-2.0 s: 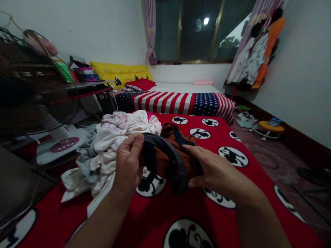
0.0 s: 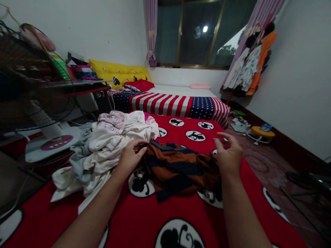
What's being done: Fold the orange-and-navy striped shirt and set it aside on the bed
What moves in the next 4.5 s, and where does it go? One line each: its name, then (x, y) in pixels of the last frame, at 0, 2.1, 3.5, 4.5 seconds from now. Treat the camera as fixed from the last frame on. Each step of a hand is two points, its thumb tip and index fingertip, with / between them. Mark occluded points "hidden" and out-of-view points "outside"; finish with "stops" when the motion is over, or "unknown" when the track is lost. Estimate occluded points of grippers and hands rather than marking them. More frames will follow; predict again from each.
orange-and-navy striped shirt: (178, 169) (168, 165) (187, 167) (172, 177)
left hand: (146, 148)/(147, 143) (146, 147)/(147, 146) (150, 125)/(151, 114) (145, 172)/(148, 165)
right hand: (215, 141)/(218, 134) (179, 164)/(184, 141) (220, 136)/(249, 119) (197, 142)/(195, 140)

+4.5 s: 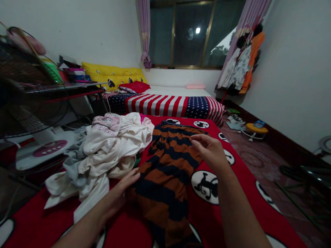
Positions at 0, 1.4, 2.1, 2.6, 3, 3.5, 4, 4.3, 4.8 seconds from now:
orange-and-navy striped shirt: (168, 176) (188, 188) (179, 185) (179, 186) (190, 188) (187, 183) (180, 183) (180, 182) (176, 181)
left hand: (141, 172)/(144, 166) (151, 204)/(157, 201) (184, 185)/(183, 170) (184, 185)/(183, 170) (185, 185)/(184, 169) (184, 186)/(184, 169) (152, 151)/(157, 142) (153, 161)/(152, 151) (133, 129)/(131, 130)
right hand: (190, 140)/(189, 138) (239, 180)/(238, 178) (197, 184)/(193, 181) (201, 177)/(204, 177) (260, 172)/(265, 168) (203, 145)/(206, 143) (206, 146)/(212, 142) stops

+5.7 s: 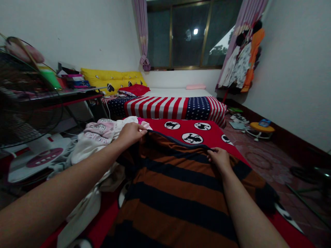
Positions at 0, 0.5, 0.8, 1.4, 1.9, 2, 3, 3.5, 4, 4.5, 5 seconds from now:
orange-and-navy striped shirt: (181, 193) (186, 184) (185, 187) (185, 191) (182, 197) (184, 198) (175, 213) (174, 215) (178, 212) (186, 210) (186, 190)
left hand: (147, 132)/(146, 132) (150, 116)/(151, 114) (164, 137)/(159, 130) (168, 174)/(172, 159) (133, 196)/(140, 185) (132, 195)/(139, 184) (122, 221)/(121, 208) (93, 214)/(101, 210) (108, 230)/(117, 220) (188, 222)/(190, 212) (193, 189)/(187, 167)
right hand: (207, 150)/(208, 148) (221, 139)/(225, 135) (205, 149)/(209, 139) (201, 150)/(206, 144) (220, 156)/(219, 153) (228, 161)/(232, 157) unknown

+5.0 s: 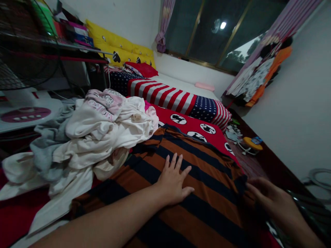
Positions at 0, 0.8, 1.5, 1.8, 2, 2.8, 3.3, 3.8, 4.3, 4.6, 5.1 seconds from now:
orange-and-navy striped shirt: (186, 189) (171, 168) (167, 167) (167, 166) (175, 170) (180, 176) (181, 190) (172, 198) (174, 195) stops
left hand: (196, 191)/(191, 167) (197, 187)/(191, 165) (197, 186)/(191, 165) (195, 186)/(192, 163) (195, 189)/(191, 166) (196, 188)/(192, 166) (195, 188)/(190, 166) outside/(121, 206) (59, 215)/(67, 197) (56, 218)/(57, 207) (47, 242)/(55, 228)

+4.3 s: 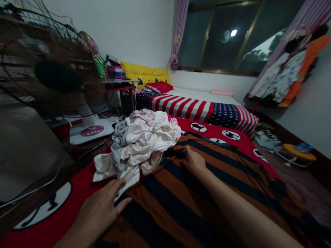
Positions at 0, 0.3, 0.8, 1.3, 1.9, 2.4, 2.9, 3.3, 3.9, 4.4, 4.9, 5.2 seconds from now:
orange-and-navy striped shirt: (204, 193) (205, 190) (204, 191) (204, 195) (221, 199) (232, 197) (233, 198) (232, 198) (226, 195) (224, 191) (219, 178) (219, 177)
left hand: (126, 195)/(127, 185) (124, 197)/(122, 192) (120, 212)/(122, 205) (130, 214)/(127, 217) outside (226, 227)/(224, 230) (216, 212)/(205, 200) (217, 217)/(215, 219) (211, 178)/(210, 162) (214, 181)/(211, 167) stops
right hand: (182, 159)/(183, 152) (188, 134)/(184, 131) (189, 143)/(189, 146) (185, 126)/(185, 124) (218, 135)/(217, 135) (223, 159)/(225, 157) (224, 158)/(225, 156) (229, 159)/(231, 155) (235, 160)/(233, 158) (237, 162)/(235, 154) (195, 136)/(196, 136) (200, 130)/(201, 131)

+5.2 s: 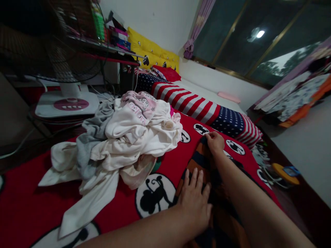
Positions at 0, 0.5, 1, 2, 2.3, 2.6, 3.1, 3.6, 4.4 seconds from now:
orange-and-navy striped shirt: (218, 200) (220, 202) (219, 208) outside outside outside outside outside outside
left hand: (216, 206)/(210, 185) (215, 205)/(211, 184) (214, 206)/(211, 184) (182, 181)/(188, 176) (166, 239)/(165, 231) outside (230, 244)/(231, 216) (229, 244)/(230, 216) (216, 201)/(213, 177)
right hand: (206, 135)/(206, 136) (208, 138)/(208, 142) (222, 160)/(224, 166) outside outside outside outside outside (283, 219)/(276, 200)

